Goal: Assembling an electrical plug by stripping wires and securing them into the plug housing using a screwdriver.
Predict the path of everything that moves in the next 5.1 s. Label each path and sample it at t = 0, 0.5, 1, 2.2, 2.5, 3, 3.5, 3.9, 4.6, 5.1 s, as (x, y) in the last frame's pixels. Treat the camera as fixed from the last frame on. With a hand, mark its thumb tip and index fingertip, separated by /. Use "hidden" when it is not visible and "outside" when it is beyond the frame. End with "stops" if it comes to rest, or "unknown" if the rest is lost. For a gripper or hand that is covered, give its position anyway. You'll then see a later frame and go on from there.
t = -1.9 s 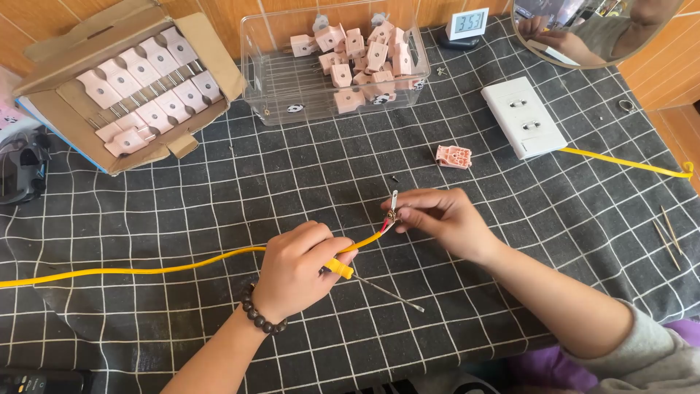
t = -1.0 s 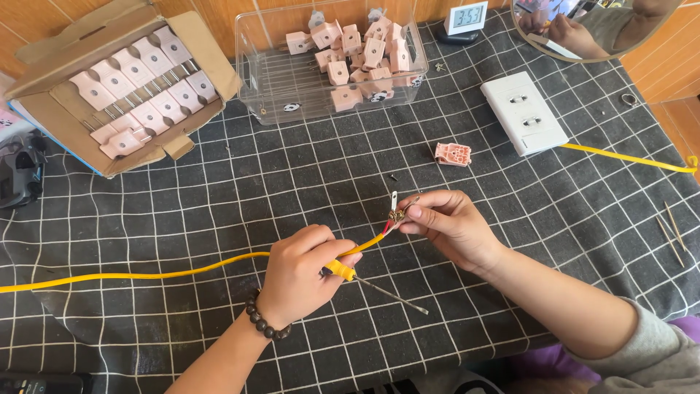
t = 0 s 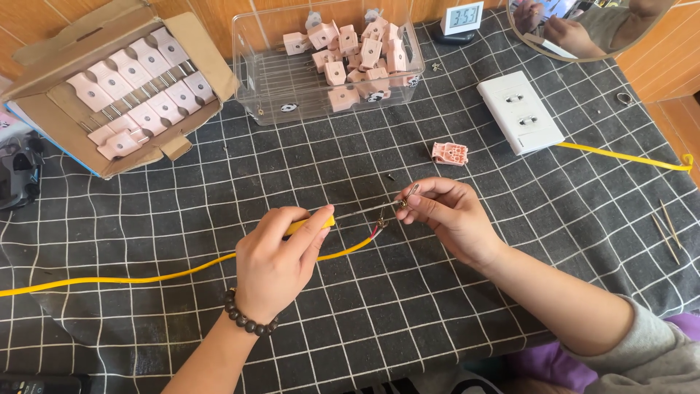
yellow and blue screwdriver: (326, 222) (324, 229) (328, 227) (326, 226) (327, 227) (330, 229) (350, 265) (353, 269) (352, 264) (353, 261)
metal plug prong: (409, 196) (406, 198) (405, 198) (403, 200) (406, 197) (406, 199) (422, 180) (401, 207) (390, 228) (391, 232)
metal plug prong: (382, 220) (382, 220) (382, 220) (382, 220) (382, 220) (382, 220) (387, 248) (385, 225) (380, 215) (378, 219)
left hand: (321, 226)/(330, 210) (316, 230)/(339, 222) (330, 232)/(332, 216) (321, 225)/(330, 214) (328, 232)/(330, 208) (326, 227)/(332, 216) (353, 276)/(349, 262) (365, 255)/(348, 260) (364, 264)/(355, 260) (363, 261)/(355, 257)
right hand: (410, 197)/(403, 192) (409, 198)/(404, 195) (406, 201)/(403, 199) (407, 204)/(404, 201) (408, 202)/(405, 200) (406, 202)/(404, 200) (425, 177)/(419, 175) (407, 212)/(403, 210) (398, 239)/(397, 225) (398, 238)/(395, 232)

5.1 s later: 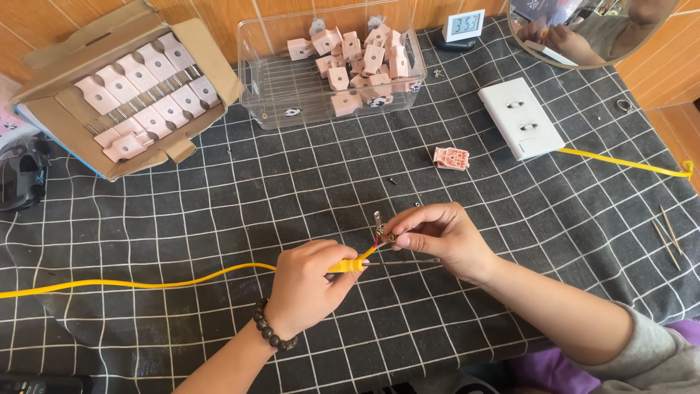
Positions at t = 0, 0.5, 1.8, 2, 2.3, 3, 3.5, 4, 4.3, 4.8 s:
yellow and blue screwdriver: (353, 265) (352, 261) (311, 246) (312, 247) (311, 233) (317, 229) (317, 227) (311, 220) (306, 216) (306, 214)
metal plug prong: (392, 236) (391, 236) (392, 232) (392, 232) (392, 230) (395, 218) (406, 207) (418, 196) stops
metal plug prong: (378, 223) (382, 222) (375, 245) (375, 245) (375, 245) (375, 245) (375, 245) (373, 294) (373, 311) (385, 271)
left hand: (364, 265)/(355, 261) (364, 262)/(354, 259) (303, 241)/(310, 242) (305, 245)/(314, 244) (298, 240)/(321, 243) (307, 236)/(323, 219) (306, 223)/(319, 216) (297, 215)/(312, 207) (293, 212)/(307, 202) (311, 226)/(309, 201)
right hand: (399, 242)/(395, 236) (396, 246)/(393, 232) (393, 237)/(385, 229) (390, 237)/(383, 228) (391, 236)/(385, 228) (394, 222)/(391, 212) (405, 208)/(402, 190) (383, 286)/(368, 281) (393, 314)/(373, 303) (395, 270)/(384, 251)

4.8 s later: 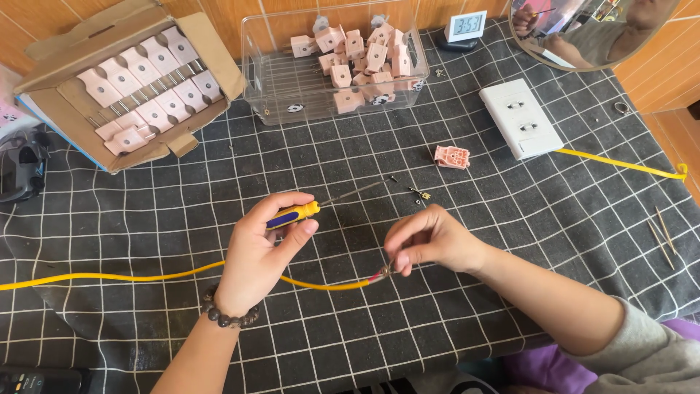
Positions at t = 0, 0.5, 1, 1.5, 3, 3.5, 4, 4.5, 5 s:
yellow and blue screwdriver: (310, 209) (337, 275) (304, 199) (328, 228) stops
yellow cable with stripped wires: (207, 267) (205, 257) (204, 258) (206, 234) (192, 214) stops
metal plug prong: (388, 266) (413, 214) (401, 211) stops
left hand: (315, 222)/(313, 197) (336, 260)/(340, 251) (307, 211)/(299, 202) (338, 236)/(336, 224) (325, 235)/(338, 232) (327, 237)/(335, 227) stops
right hand: (396, 267)/(386, 248) (423, 204)/(422, 189) (401, 210)/(395, 193) (430, 183)/(428, 171) (414, 200)/(411, 199) stops

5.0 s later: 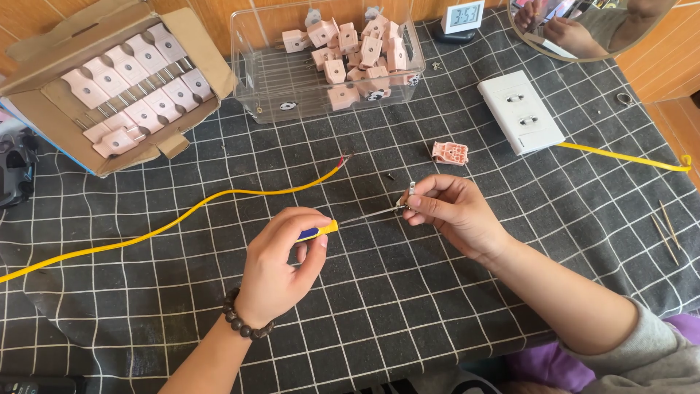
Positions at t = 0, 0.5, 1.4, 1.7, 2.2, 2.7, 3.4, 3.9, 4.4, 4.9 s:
metal plug prong: (410, 195) (406, 197) (404, 196) (399, 201) (398, 200) (395, 201) (395, 202) (394, 203) (399, 194) (406, 192)
left hand: (322, 237)/(330, 225) (317, 228)/(327, 226) (327, 232)/(331, 224) (330, 231)/(332, 218) (342, 243)/(342, 219) (331, 232)/(328, 208) (328, 229)/(332, 213) (338, 238)/(339, 218) (327, 229)/(325, 212) (336, 240)/(332, 218)
right hand: (412, 198)/(411, 196) (408, 202)/(409, 197) (405, 203)/(406, 197) (403, 207)/(403, 200) (403, 206)/(401, 199) (404, 208)/(402, 201) (403, 205)/(401, 198) (402, 205)/(400, 199) (410, 194)/(409, 189) (415, 188)/(401, 181)

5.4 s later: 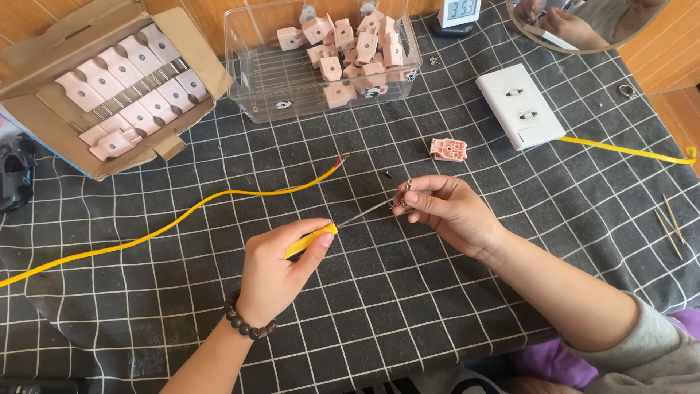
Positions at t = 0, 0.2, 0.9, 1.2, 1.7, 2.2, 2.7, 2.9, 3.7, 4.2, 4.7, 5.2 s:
yellow and blue screwdriver: (328, 230) (329, 234) (327, 237) (327, 231) (327, 231) (325, 232) (329, 234) (331, 231) (329, 233) (325, 231) (330, 231) (333, 298)
metal plug prong: (405, 195) (405, 195) (404, 198) (401, 198) (401, 197) (399, 198) (399, 198) (400, 195) (399, 196) (398, 197) (397, 198) (381, 227)
left hand: (331, 237)/(331, 222) (330, 237)/(332, 228) (320, 234)/(328, 241) (318, 234)/(335, 224) (314, 237)/(320, 209) (310, 237)/(314, 207) (318, 244)/(324, 222) (328, 240)/(338, 235) (320, 239)/(323, 215) (327, 245)/(323, 217) (323, 237)/(339, 233) (358, 258)/(359, 240)
right hand: (408, 192)/(398, 188) (406, 194)/(396, 190) (404, 199)/(401, 192) (401, 202)/(400, 194) (404, 203)/(401, 196) (402, 205)/(400, 199) (401, 205)/(399, 199) (403, 203)/(400, 197) (402, 203)/(399, 197) (402, 204)/(398, 199) (401, 204)/(398, 199) (388, 232)/(378, 228)

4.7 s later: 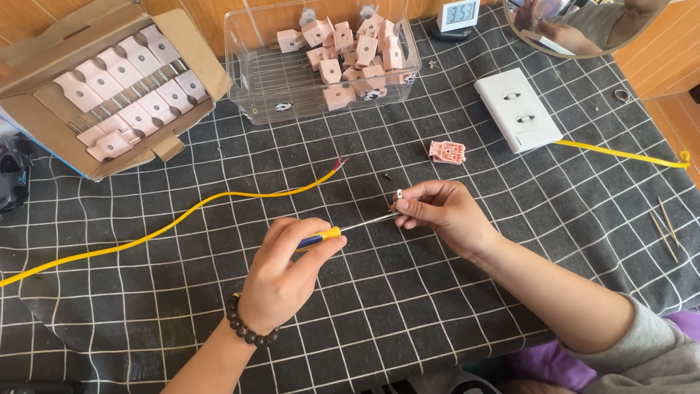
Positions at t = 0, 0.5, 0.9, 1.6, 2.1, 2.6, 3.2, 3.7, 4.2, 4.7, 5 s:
yellow and blue screwdriver: (331, 233) (334, 300) (347, 313) (343, 312) (344, 314) (343, 312) (347, 310) (333, 305) (330, 306) stops
metal plug prong: (397, 200) (382, 230) (381, 270) (382, 267) (383, 269) (382, 270) (377, 268) (365, 244) stops
pink plug housing half: (446, 152) (446, 152) (446, 152) (443, 146) (445, 150) (415, 193) (401, 215) (407, 188) (436, 177) (424, 193) (408, 208)
left hand: (324, 240)/(341, 236) (359, 261)/(360, 242) (356, 257)/(379, 255) (354, 257)/(363, 266) (356, 259)/(365, 270) (351, 258)/(360, 276) (351, 261)/(360, 278) (358, 255)/(356, 246) stops
right hand: (402, 207)/(398, 202) (389, 235)/(379, 230) (380, 268)/(368, 268) (445, 169)/(428, 153) (453, 162)/(435, 152) (403, 203)/(412, 195) (390, 225)/(396, 222) (405, 192)/(388, 187) (411, 190)/(430, 202) (426, 178)/(405, 218) (402, 202)/(405, 208)

